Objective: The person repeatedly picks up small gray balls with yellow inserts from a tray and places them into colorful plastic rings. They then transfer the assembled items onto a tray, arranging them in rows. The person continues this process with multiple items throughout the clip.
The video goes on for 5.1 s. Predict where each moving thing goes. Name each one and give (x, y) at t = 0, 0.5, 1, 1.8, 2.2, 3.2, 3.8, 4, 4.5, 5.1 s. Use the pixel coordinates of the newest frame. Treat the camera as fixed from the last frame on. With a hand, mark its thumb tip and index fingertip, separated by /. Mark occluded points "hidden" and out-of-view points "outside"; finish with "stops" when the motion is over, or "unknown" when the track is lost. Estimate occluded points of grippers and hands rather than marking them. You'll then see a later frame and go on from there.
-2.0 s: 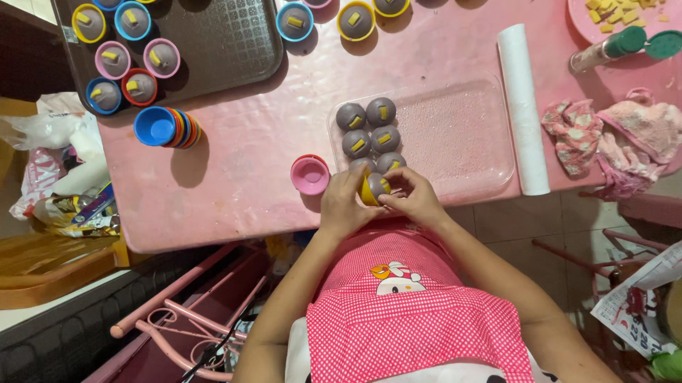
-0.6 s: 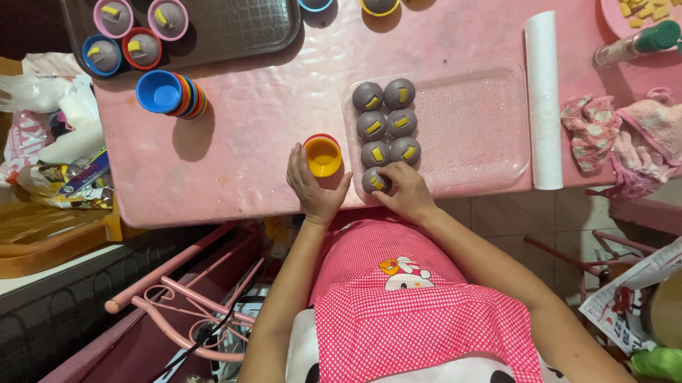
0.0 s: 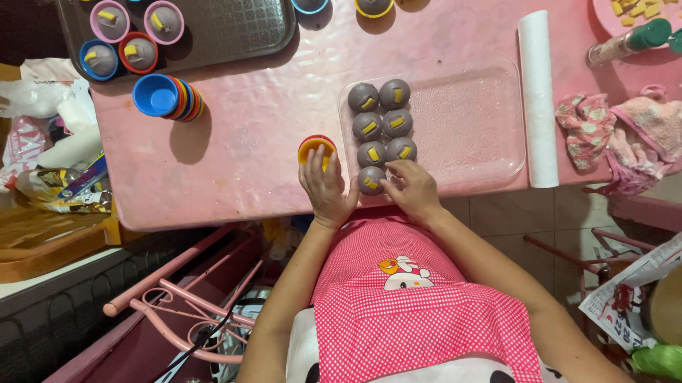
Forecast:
yellow plastic cup: hidden hidden outside outside outside (457, 136) (417, 181) (406, 185) (370, 198) (343, 191)
gray ball with yellow topping: hidden hidden outside outside outside (457, 137) (424, 179) (415, 183) (402, 177) (399, 177)
left hand: (357, 176)/(335, 152) (389, 165)/(377, 141) (482, 92)/(478, 52) (493, 39)/(478, 4) (497, 38)/(486, 5) (459, 160)/(443, 114) (437, 201)/(419, 153) (423, 208)/(407, 159) (390, 215)/(357, 178) (366, 204)/(319, 181)
right hand: (380, 181)/(385, 165) (421, 147)/(424, 134) (506, 48)/(514, 30) outside outside (453, 145)/(462, 124) (427, 183)/(420, 169) (418, 188)/(419, 168) (399, 190)/(408, 166) (396, 190)/(407, 167)

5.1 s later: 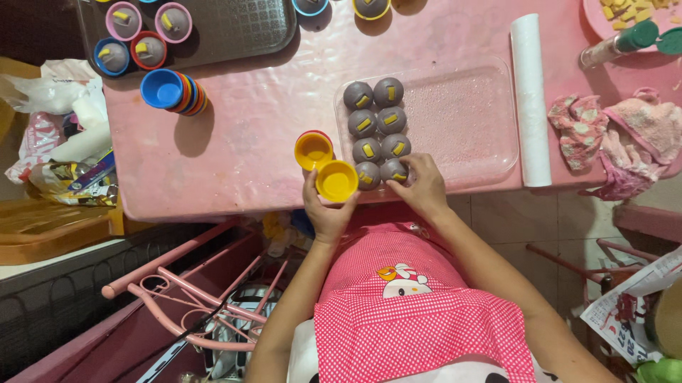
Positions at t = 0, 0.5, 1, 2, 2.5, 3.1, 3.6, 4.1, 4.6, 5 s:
yellow plastic cup: (337, 182) (314, 152) stops
blue plastic cup: outside outside outside outside outside (477, 109) (434, 160) (437, 145) (420, 137) (413, 141)
gray ball with yellow topping: outside outside outside outside outside (476, 107) (441, 157) (445, 142) (429, 109) (416, 89)
left hand: (358, 195)/(313, 171) (336, 161)/(291, 147) (422, 131)/(417, 120) (473, 31)/(446, 15) (483, 38)/(461, 16) (477, 134)/(465, 96) (449, 178)/(434, 137) (458, 162)/(435, 123) (444, 147)/(408, 116) (441, 151)/(400, 120)
right hand: (389, 184)/(400, 161) (409, 169)/(419, 151) (457, 115)/(461, 102) outside outside (474, 117)/(492, 81) (440, 164)/(443, 148) (449, 151)/(446, 136) (430, 114)/(442, 86) (417, 96)/(426, 67)

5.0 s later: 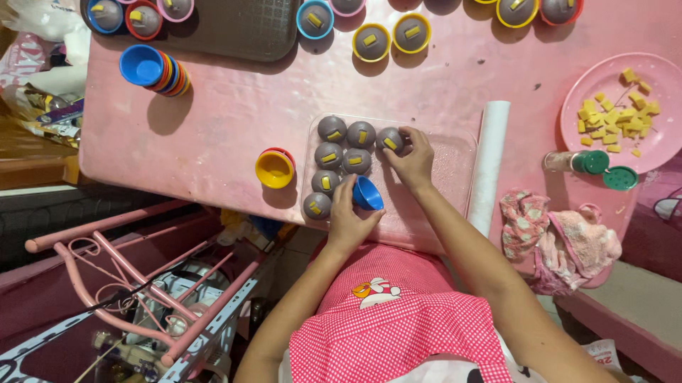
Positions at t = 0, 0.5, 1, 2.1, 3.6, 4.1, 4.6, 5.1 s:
blue plastic cup: (367, 194) (351, 192) (293, 196) (274, 169) stops
yellow plastic cup: (411, 33) (411, 33) (411, 33) (411, 33) (436, 80) (420, 174) (388, 212) (369, 205)
gray ball with yellow topping: (411, 32) (411, 32) (411, 32) (411, 32) (435, 79) (420, 172) (393, 211) (376, 207)
left hand: (385, 214)/(355, 174) (368, 213)/(336, 174) (313, 213)/(271, 189) (374, 175)/(372, 164) (437, 133)/(415, 107) (418, 198)/(413, 151) (391, 238)/(389, 194) (372, 231)/(368, 189)
right hand: (384, 151)/(399, 128) (384, 156)/(401, 133) (350, 194)/(355, 183) (398, 149)/(398, 144) (425, 90)/(453, 48) (409, 188)/(431, 157) (388, 223)/(402, 204) (373, 223)/(384, 202)

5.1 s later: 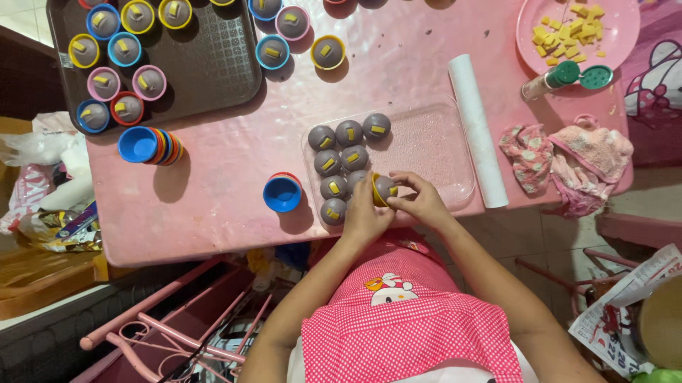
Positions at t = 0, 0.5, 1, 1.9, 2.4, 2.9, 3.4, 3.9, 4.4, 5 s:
yellow plastic cup: (378, 189) (355, 192) (347, 188) (281, 202) (277, 189) (277, 174) stops
gray ball with yellow topping: (386, 189) (386, 158) (378, 151) stops
yellow plastic cup: (328, 52) (328, 52) (328, 52) (328, 52) (328, 52) (328, 52) (328, 52) (328, 55) (362, 91) (393, 147)
gray ball with yellow topping: (328, 51) (328, 51) (328, 51) (328, 51) (328, 51) (328, 51) (328, 51) (328, 52) (361, 88) (397, 144)
left hand: (391, 210)/(371, 172) (370, 210)/(341, 173) (365, 203)/(326, 175) (304, 206)/(259, 203) (300, 193)/(252, 189) (299, 177)/(250, 179) (350, 103)/(332, 86) (348, 83)/(328, 79) (366, 104)/(339, 79) (406, 160)/(387, 128)
right hand: (388, 201)/(391, 179) (381, 168)/(395, 138) (377, 165)/(382, 141) (386, 188)/(392, 168) (374, 186)/(378, 165) (370, 133)/(369, 116) (355, 79)/(355, 58) (326, 66)/(323, 18) (354, 103)/(358, 66) (396, 152)/(402, 130)

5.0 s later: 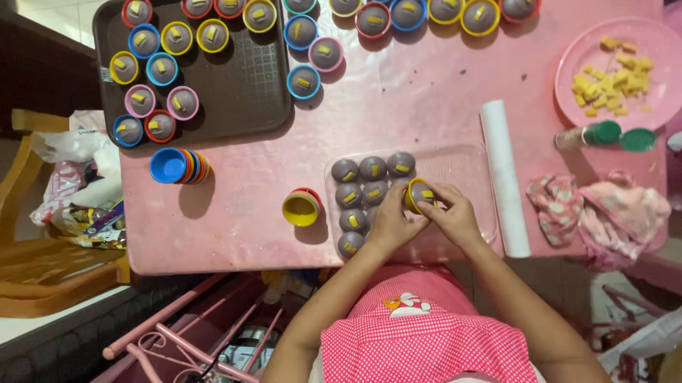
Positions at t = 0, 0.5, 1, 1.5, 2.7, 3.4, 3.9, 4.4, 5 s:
yellow plastic cup: (417, 196) (401, 233) (373, 240) (322, 228) (296, 208) stops
gray ball with yellow topping: (422, 195) (408, 230) (410, 221) (406, 215) hidden (408, 212) stops
light blue plastic cup: (304, 82) (304, 82) (304, 82) (304, 82) (304, 82) (304, 82) (296, 83) (319, 109) (363, 173)
gray ball with yellow topping: (304, 81) (304, 81) (304, 81) (304, 81) (304, 81) (304, 81) (296, 83) (320, 109) (363, 173)
left hand: (431, 217)/(413, 182) (419, 258)/(401, 222) (389, 262)/(365, 223) (339, 246)/(300, 225) (339, 227)/(325, 212) (319, 127)/(297, 114) (310, 121)/(292, 109) (325, 133)/(306, 117) (363, 200)/(343, 153)
right hand: (420, 205)/(428, 181) (407, 239)/(407, 225) (399, 234)/(417, 212) (399, 229)/(412, 207) (366, 227)/(369, 208) (315, 109)/(310, 77) (296, 100)/(288, 63) (312, 123)/(316, 87) (348, 195)/(359, 151)

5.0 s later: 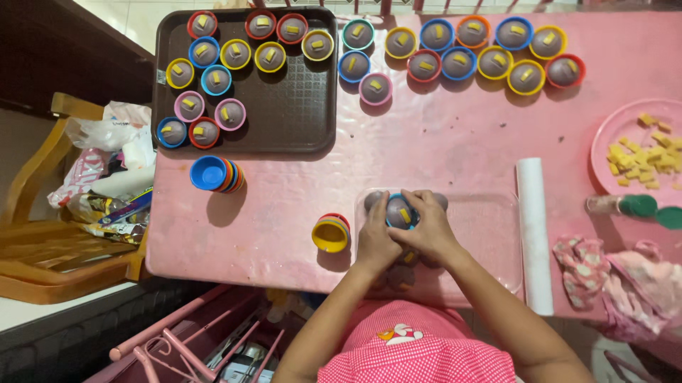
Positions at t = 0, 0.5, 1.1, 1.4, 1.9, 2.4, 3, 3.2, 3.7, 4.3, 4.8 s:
light blue plastic cup: (401, 213) (407, 274) (410, 280) (406, 276) (347, 249) (332, 240) stops
gray ball with yellow topping: (401, 213) (409, 273) (422, 285) (441, 284) (428, 280) (429, 283) (433, 282) (433, 282) hidden hidden hidden
yellow cup with gray ball: (526, 78) (526, 78) (526, 78) (526, 78) (526, 78) (526, 78) (526, 78) (526, 78) (526, 78) (525, 80) (517, 88)
left hand: (399, 240)/(387, 192) (416, 302)/(403, 256) (421, 308)/(418, 267) (422, 303)/(401, 259) (374, 263)/(329, 242) (353, 256)/(314, 237) (395, 272)/(387, 251) (458, 264)/(461, 246) (553, 170)/(546, 148) (522, 106)/(506, 89) (512, 107)/(506, 84)
right hand: (386, 233)/(402, 192) (405, 283)/(415, 258) (419, 301)/(434, 279) (435, 297)/(451, 277) (422, 295)/(431, 275) (425, 300)/(438, 279) (456, 284)/(466, 271) (490, 258)/(491, 251) (555, 158)/(560, 147) (538, 95)/(557, 62) (524, 92)/(549, 54)

